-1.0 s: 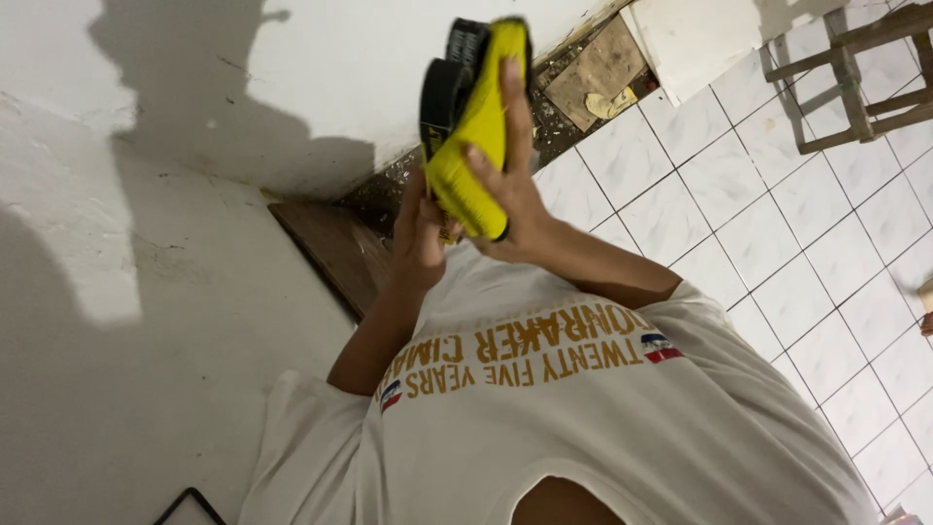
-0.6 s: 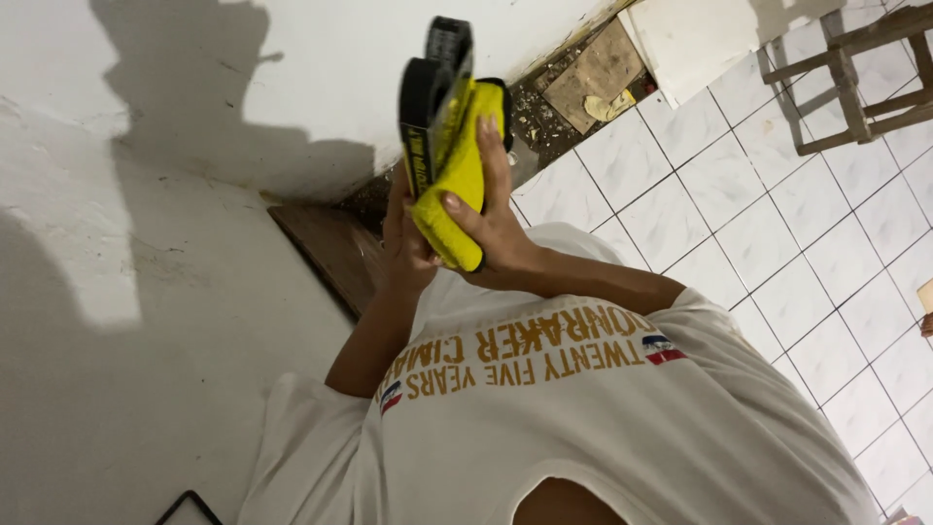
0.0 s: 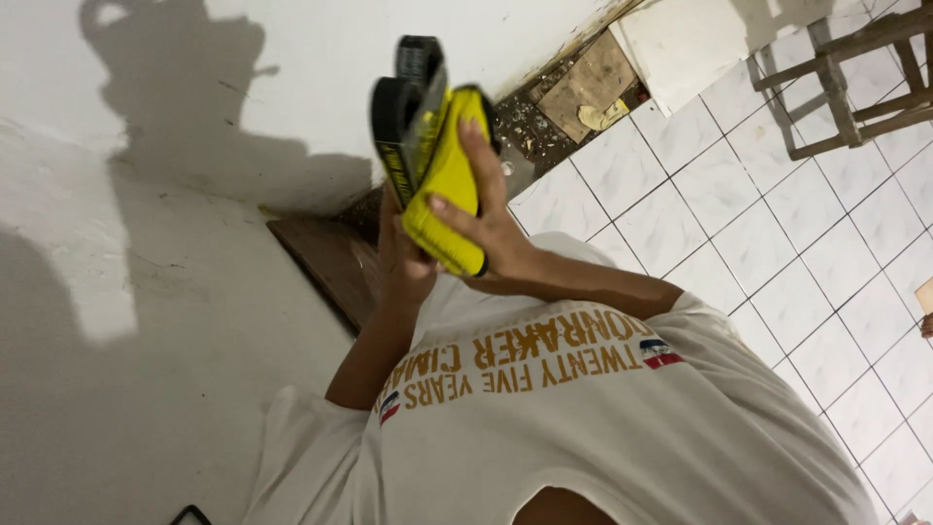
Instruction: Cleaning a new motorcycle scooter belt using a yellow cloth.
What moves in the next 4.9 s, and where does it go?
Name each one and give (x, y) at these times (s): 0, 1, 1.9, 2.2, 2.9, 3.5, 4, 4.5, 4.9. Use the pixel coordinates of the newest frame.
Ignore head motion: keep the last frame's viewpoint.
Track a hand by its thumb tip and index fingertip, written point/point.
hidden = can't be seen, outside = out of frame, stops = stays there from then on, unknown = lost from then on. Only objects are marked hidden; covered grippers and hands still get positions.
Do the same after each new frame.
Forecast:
black scooter belt in yellow and black sleeve: (413, 143) (449, 140) (354, 117) (428, 173) (399, 142) (422, 143) stops
yellow cloth with black trim: (452, 182) (497, 98) (488, 154) (478, 142) (519, 51) (514, 84) (521, 77) (523, 80) (530, 108)
left hand: (415, 220)/(431, 178) (432, 213)/(438, 164) (378, 214)/(344, 177) (436, 242)/(418, 195) (390, 214)/(381, 168) (414, 207)/(400, 157) stops
right hand: (430, 233)/(455, 153) (455, 187)/(498, 120) (471, 200)/(463, 161) (459, 186)/(486, 108) (560, 50)/(534, 55) (528, 85)/(555, 57) (530, 90)/(531, 66) (529, 110)/(530, 72) (550, 117)/(539, 69)

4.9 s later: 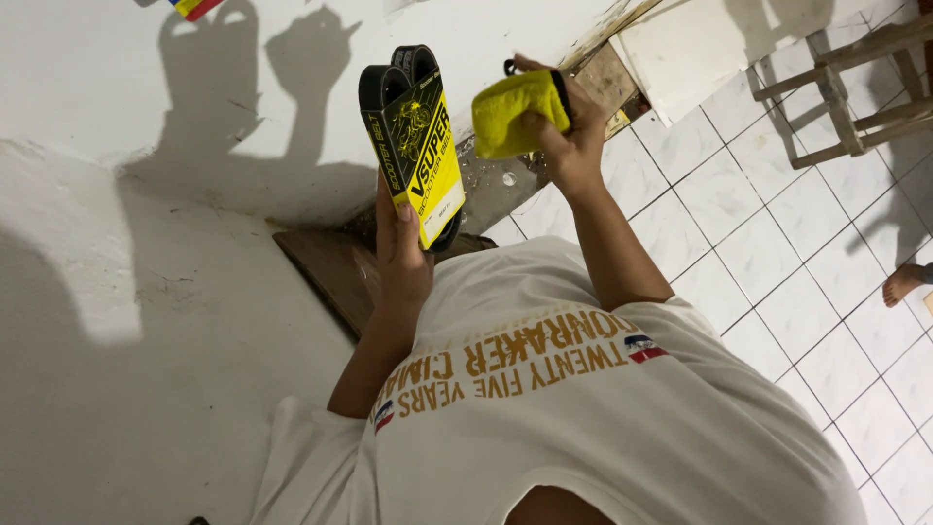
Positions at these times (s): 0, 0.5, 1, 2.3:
black scooter belt in yellow and black sleeve: (413, 149) (416, 150) (391, 137) (415, 139)
yellow cloth with black trim: (519, 112) (540, 66) (433, 155) (448, 153)
left hand: (405, 205)/(393, 157) (406, 206)/(396, 158) (408, 221)/(406, 184) (436, 231)/(423, 192)
right hand: (539, 120)/(527, 74) (536, 101)/(544, 74) (413, 213)/(431, 178) (410, 222)/(427, 181)

